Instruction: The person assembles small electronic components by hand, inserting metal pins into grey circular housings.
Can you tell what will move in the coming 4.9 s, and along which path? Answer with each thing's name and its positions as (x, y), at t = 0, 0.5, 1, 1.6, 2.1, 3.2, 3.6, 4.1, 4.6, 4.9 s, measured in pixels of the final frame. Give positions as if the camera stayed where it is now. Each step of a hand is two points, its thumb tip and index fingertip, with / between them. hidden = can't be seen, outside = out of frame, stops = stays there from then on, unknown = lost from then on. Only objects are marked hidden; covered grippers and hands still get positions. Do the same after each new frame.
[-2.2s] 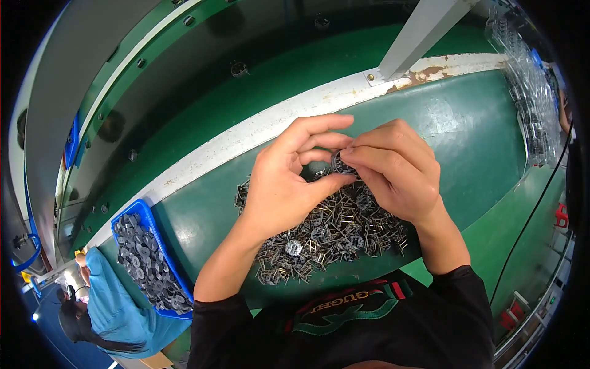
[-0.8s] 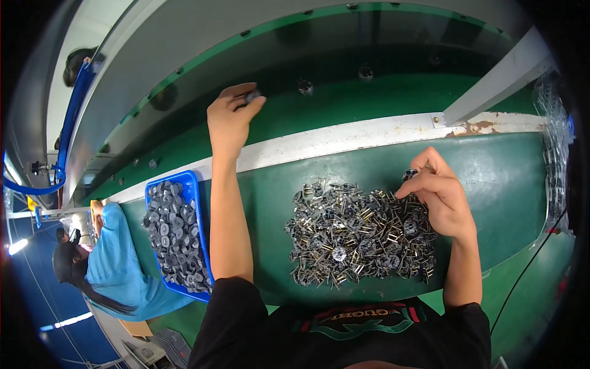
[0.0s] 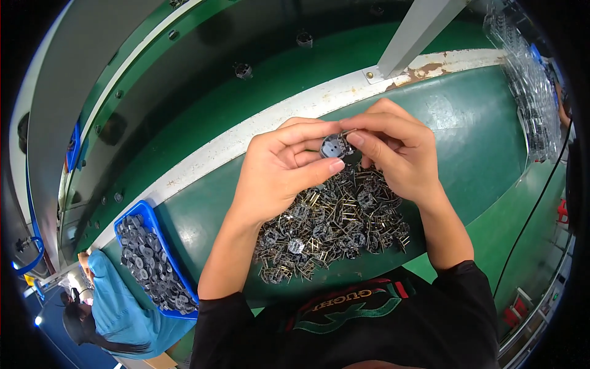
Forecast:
grey round housing: (333, 147) (327, 152) (340, 159) (351, 144) (178, 113) (241, 58) stops
grey round housing: (118, 196) (118, 196) (118, 196) (118, 196) (118, 196) (291, 120) (338, 150) (336, 145) (331, 147) (258, 99)
metal pin insert: (347, 141) (345, 146) (342, 162) (344, 142) (181, 111) (241, 57) stops
metal pin insert: hidden hidden hidden hidden hidden (350, 150) (341, 153) (336, 146) (328, 143) (260, 99)
left hand: (337, 165)/(339, 124) (347, 172)/(339, 124) (349, 180)/(354, 131) (335, 158)/(327, 117) (179, 107)/(172, 99) (275, 128)/(285, 100) (325, 146)/(333, 124) (329, 155)/(334, 125) (328, 149)/(329, 124) (249, 101)/(245, 90)
right hand: (351, 140)/(341, 125) (354, 142)/(352, 127) (344, 160)/(345, 148) (349, 150)/(339, 132) (356, 163)/(359, 158) (351, 143)/(354, 134) (351, 147)/(353, 135) (360, 139)/(361, 126) (350, 140)/(349, 128) (337, 159)/(336, 151)

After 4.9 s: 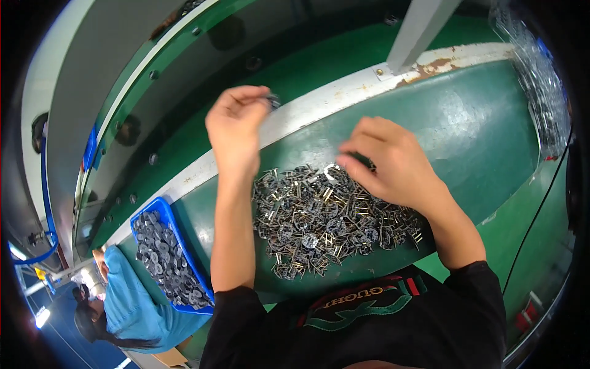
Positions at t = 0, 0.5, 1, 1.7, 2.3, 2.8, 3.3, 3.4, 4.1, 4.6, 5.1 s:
grey round housing: (272, 101) (279, 52) stops
grey round housing: (153, 159) (153, 159) (215, 109) (352, 154) (175, 131) (159, 147) stops
grey round housing: hidden hidden hidden hidden hidden hidden hidden hidden (326, 146) (328, 157) (342, 166)
metal pin insert: (274, 101) (278, 52) stops
metal pin insert: hidden (339, 164) (355, 153) (354, 153) (158, 143) stops
metal pin insert: hidden hidden hidden hidden hidden (347, 163) (351, 163) (357, 156) (343, 153) (354, 159) (349, 165)
left hand: (263, 102)/(258, 92) (183, 117)/(171, 116) (236, 119)/(228, 96) (355, 170)/(355, 125) (211, 106)/(208, 102) (140, 178)/(135, 180) (139, 180)/(135, 179) (146, 171)/(142, 167) (319, 155)/(325, 130) (318, 169)/(328, 132) (346, 184)/(339, 151)
right hand: (349, 157)/(348, 149) (360, 162)/(361, 157) (365, 149)/(361, 135) (363, 156)/(353, 141) (349, 179)/(355, 175) (357, 171)/(351, 160) (359, 168)/(342, 152) (362, 166)/(346, 149) (350, 165)/(349, 146) (361, 157)/(352, 140) (363, 159)/(357, 144)

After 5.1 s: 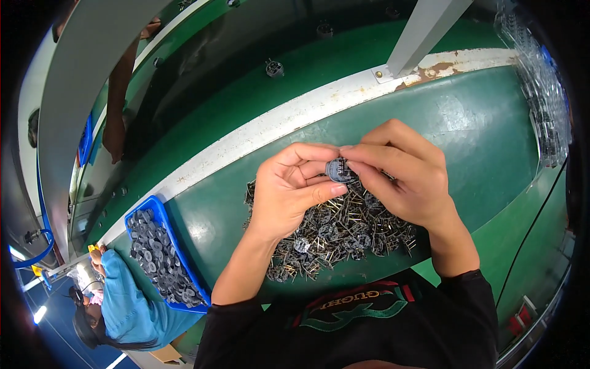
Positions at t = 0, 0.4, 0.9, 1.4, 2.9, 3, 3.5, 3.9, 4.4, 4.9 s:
grey round housing: (336, 170) (338, 175) (287, 120) (288, 69) stops
grey round housing: hidden hidden hidden hidden hidden hidden hidden hidden (160, 232) (158, 187)
metal pin insert: (344, 170) (341, 176) (289, 119) (287, 68) stops
left hand: (340, 188)/(334, 154) (343, 188)/(338, 158) (284, 119)/(282, 106) (209, 69)/(202, 67) outside outside (267, 79)/(257, 81) (157, 232)/(151, 236) (159, 230)/(154, 232) (162, 196)/(149, 187)
right hand: (358, 164)/(352, 149) (357, 178)/(346, 158) (348, 164)/(346, 155) (349, 168)/(353, 161) (373, 169)/(380, 162) (379, 169)/(384, 161) (366, 159)/(361, 146) (344, 162)/(339, 155) (360, 151)/(354, 144) (355, 163)/(356, 149)

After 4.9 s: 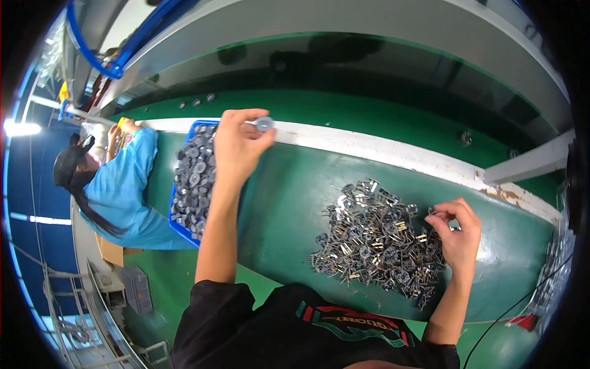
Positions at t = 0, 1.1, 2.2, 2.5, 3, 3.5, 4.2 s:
grey round housing: (264, 124) (421, 214) (402, 119) stops
grey round housing: hidden hidden hidden hidden (392, 141) (423, 186) (439, 208)
metal pin insert: (433, 212) (424, 216) (403, 117) stops
metal pin insert: hidden hidden hidden (413, 212) (425, 209) (430, 208) (442, 209)
left hand: (268, 133)/(262, 117) (413, 207)/(427, 199) (386, 103)/(378, 94) (334, 73)/(329, 59) (394, 155)/(400, 127) (415, 188)/(423, 168) (415, 223)/(429, 198)
right hand: (430, 217)/(439, 208) (432, 223)/(442, 210) (418, 215)/(419, 207) (422, 213)/(423, 206) (429, 209)/(428, 198) (432, 206)/(436, 197) (436, 212)/(447, 206)

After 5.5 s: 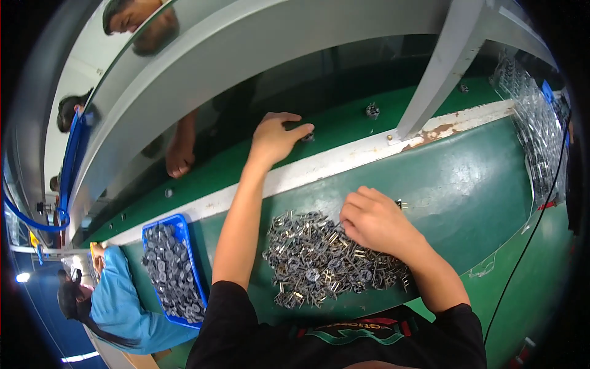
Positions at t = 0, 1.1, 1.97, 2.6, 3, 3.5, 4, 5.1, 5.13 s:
grey round housing: hidden (367, 169) (315, 198) (321, 207) (332, 210) (345, 213) (217, 150) (230, 144) (230, 144)
metal pin insert: hidden (371, 182) (396, 163) hidden hidden hidden hidden hidden hidden
metal pin insert: hidden hidden hidden (365, 207) (350, 211) (347, 214) (218, 150) (230, 143) (230, 143)
left hand: (305, 122)/(294, 117) (355, 161)/(361, 153) (303, 193)/(318, 181) (309, 199)/(327, 183) (322, 206)/(340, 189) (334, 212)/(346, 192) (221, 142)/(220, 136) (333, 92)/(319, 73) (333, 90)/(320, 75)
right hand: (349, 224)/(351, 220) (387, 172)/(391, 168) (407, 154)/(408, 146) (370, 201)/(360, 200) (358, 209)/(356, 202) (353, 209)/(356, 203) (356, 206)/(347, 197) (356, 212)/(360, 203) (356, 212)/(360, 203)

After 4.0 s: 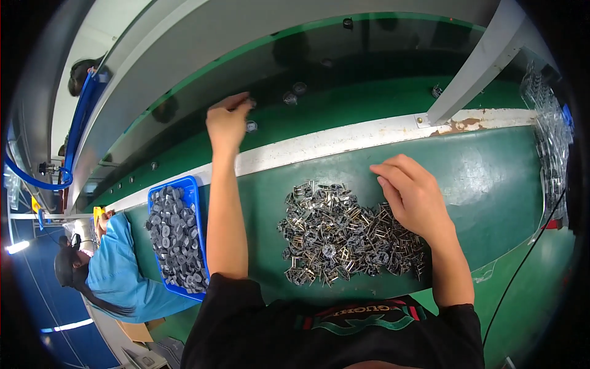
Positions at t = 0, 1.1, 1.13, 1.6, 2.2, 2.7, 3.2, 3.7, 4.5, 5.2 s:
grey round housing: (251, 102) (266, 98) stops
grey round housings: (291, 97) hidden hidden (304, 90) hidden hidden hidden hidden hidden hidden
grey round housing: (154, 165) (154, 165) (154, 165) (154, 165) (154, 165) (154, 165) (191, 145) (332, 177) (359, 181) (366, 183)
metal pin insert: (252, 102) (266, 97) stops
metal pin insert: hidden hidden hidden hidden hidden (380, 214) (384, 185) (381, 182) (394, 185) (377, 187)
left hand: (248, 103)/(248, 97) (367, 69)/(355, 49) (368, 68)/(356, 51) (310, 90)/(300, 90) (185, 201)/(178, 205) (186, 195)/(174, 189) (197, 145)/(195, 139) (339, 187)/(337, 157) (347, 184)/(363, 170) (365, 204)/(366, 169)
right hand: (385, 181)/(378, 170) (383, 188)/(387, 179) (383, 189)/(387, 180) (382, 189)/(383, 178) (388, 192)/(385, 179) (390, 212)/(389, 206) (395, 184)/(381, 179) (387, 189)/(376, 172) (393, 177)/(379, 172) (383, 185)/(387, 178)

